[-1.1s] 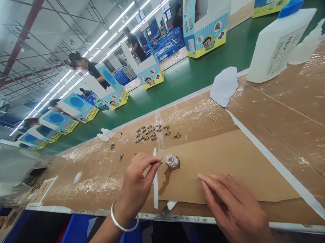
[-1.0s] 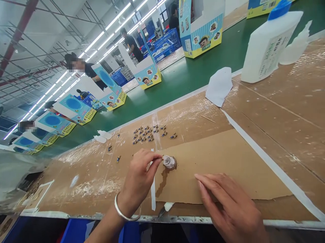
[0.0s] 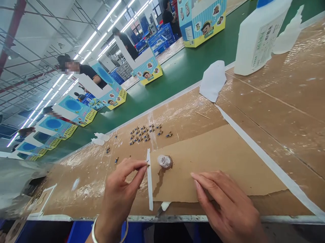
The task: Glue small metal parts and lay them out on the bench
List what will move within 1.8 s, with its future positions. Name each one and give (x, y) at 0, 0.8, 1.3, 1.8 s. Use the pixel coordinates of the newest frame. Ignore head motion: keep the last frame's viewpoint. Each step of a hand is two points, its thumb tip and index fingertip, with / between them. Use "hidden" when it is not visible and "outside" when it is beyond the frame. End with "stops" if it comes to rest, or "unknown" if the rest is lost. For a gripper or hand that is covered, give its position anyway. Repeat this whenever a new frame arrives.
small gold and dark metal part: (148, 163) (137, 189) stops
left hand: (146, 170)/(148, 168) (134, 193)/(135, 191) stops

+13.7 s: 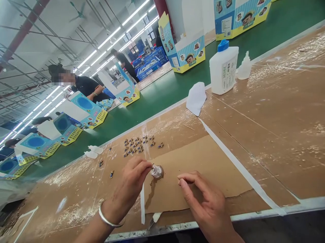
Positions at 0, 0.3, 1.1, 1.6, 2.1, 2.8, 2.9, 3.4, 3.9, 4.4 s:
small gold and dark metal part: (153, 166) (154, 166) (134, 183) (125, 198) (152, 168) (152, 167) (145, 169) (125, 202) stops
left hand: (150, 167)/(153, 168) (152, 167)/(154, 168) (131, 189)/(131, 187) (121, 203)/(122, 199) (149, 169)/(152, 169) (149, 169)/(151, 168) (141, 173)/(143, 172) (122, 206)/(123, 204) stops

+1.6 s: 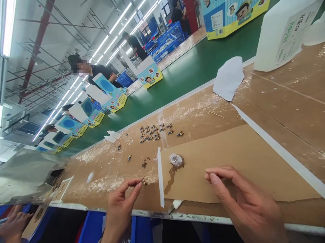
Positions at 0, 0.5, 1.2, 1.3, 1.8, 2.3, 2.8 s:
small gold and dark metal part: (144, 181) (173, 155) (173, 155) (165, 156) (144, 184) stops
left hand: (141, 185)/(141, 181) (170, 157)/(173, 157) (171, 156)/(173, 156) (162, 160)/(164, 159) (142, 187)/(141, 185) stops
right hand: (213, 178)/(210, 174) (216, 175)/(212, 171) (220, 175)/(215, 173) (220, 175)/(215, 173) (216, 178)/(212, 173) stops

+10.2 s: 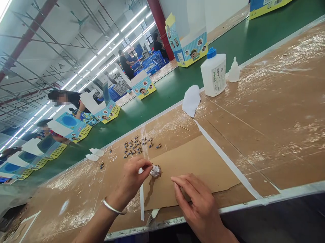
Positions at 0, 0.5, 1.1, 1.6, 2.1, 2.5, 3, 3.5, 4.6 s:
small gold and dark metal part: (153, 167) (118, 187) (113, 191) (108, 195) (114, 203) (117, 203) (116, 204) (119, 204) (128, 199)
tiny brown disc: hidden hidden hidden (126, 183) (126, 203) (127, 201) (127, 201) (127, 201) hidden
left hand: (151, 166)/(153, 170) (118, 189)/(117, 187) (112, 195)/(113, 192) (106, 199)/(109, 197) (112, 207)/(114, 204) (114, 210)/(115, 207) (114, 209)/(115, 207) (117, 209)/(119, 207) (125, 200)/(127, 201)
right hand: (178, 185)/(171, 180) (178, 190)/(172, 182) (133, 213)/(128, 216) (128, 199)/(126, 197) (134, 217)/(135, 223) (130, 220)/(131, 225) (130, 216)/(132, 220) (133, 215)/(133, 219) (173, 188)/(171, 186)

